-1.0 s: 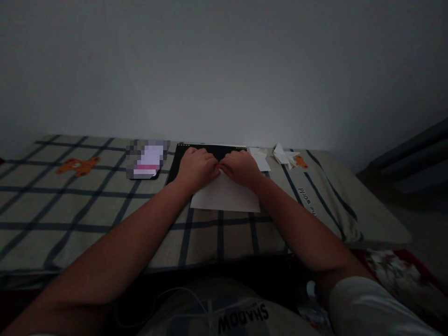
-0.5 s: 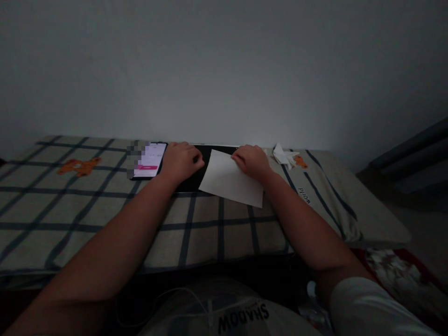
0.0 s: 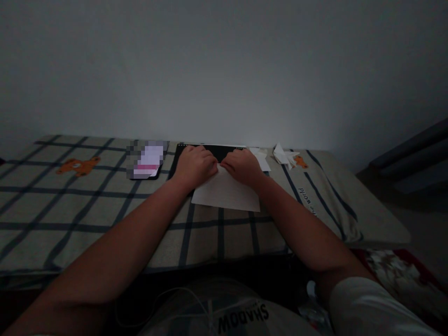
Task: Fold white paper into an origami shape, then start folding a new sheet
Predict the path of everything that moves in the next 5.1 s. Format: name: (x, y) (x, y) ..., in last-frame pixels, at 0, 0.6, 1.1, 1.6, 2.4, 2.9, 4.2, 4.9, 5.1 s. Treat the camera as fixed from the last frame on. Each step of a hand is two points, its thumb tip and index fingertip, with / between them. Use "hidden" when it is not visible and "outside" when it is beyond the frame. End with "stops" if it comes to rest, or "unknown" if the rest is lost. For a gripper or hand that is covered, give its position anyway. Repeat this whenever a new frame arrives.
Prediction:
white paper sheet: (225, 188) (227, 185) (229, 179) (226, 179) (223, 173) (222, 170) (220, 164) stops
left hand: (215, 164)/(215, 164) (207, 161)/(206, 161) (205, 152)/(205, 153) (207, 158)/(207, 159) (205, 157)/(206, 155) (202, 150)/(205, 152) (196, 146)/(199, 145) stops
right hand: (221, 164)/(224, 166) (224, 163)/(226, 165) (232, 157)/(231, 160) (216, 178)/(220, 171) (215, 188)/(212, 185) (218, 170)/(223, 172) (238, 149)/(239, 150) (241, 149)/(241, 152) (242, 148)/(243, 151)

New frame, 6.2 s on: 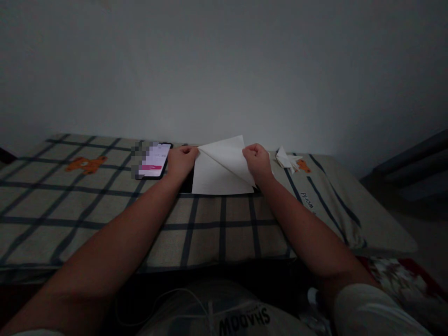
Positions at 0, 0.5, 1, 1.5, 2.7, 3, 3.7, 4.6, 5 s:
white paper sheet: (223, 166) (224, 179) (225, 179) (226, 176) (213, 173) (213, 173) (213, 173) (214, 173) (217, 172)
left hand: (197, 151)/(199, 152) (204, 156)/(203, 161) (201, 158)/(200, 163) (202, 155)/(200, 150) (208, 166)/(208, 156) (208, 166)/(209, 156) (209, 166)/(211, 157) (211, 167)/(211, 160) (214, 169)/(215, 158)
right hand: (244, 151)/(245, 153) (243, 155)/(241, 156) (246, 152)/(247, 156) (244, 152)/(244, 155) (243, 162)/(246, 168) (244, 164)/(248, 170) (244, 159)/(247, 167) (248, 166)/(249, 172) (249, 166)/(250, 170)

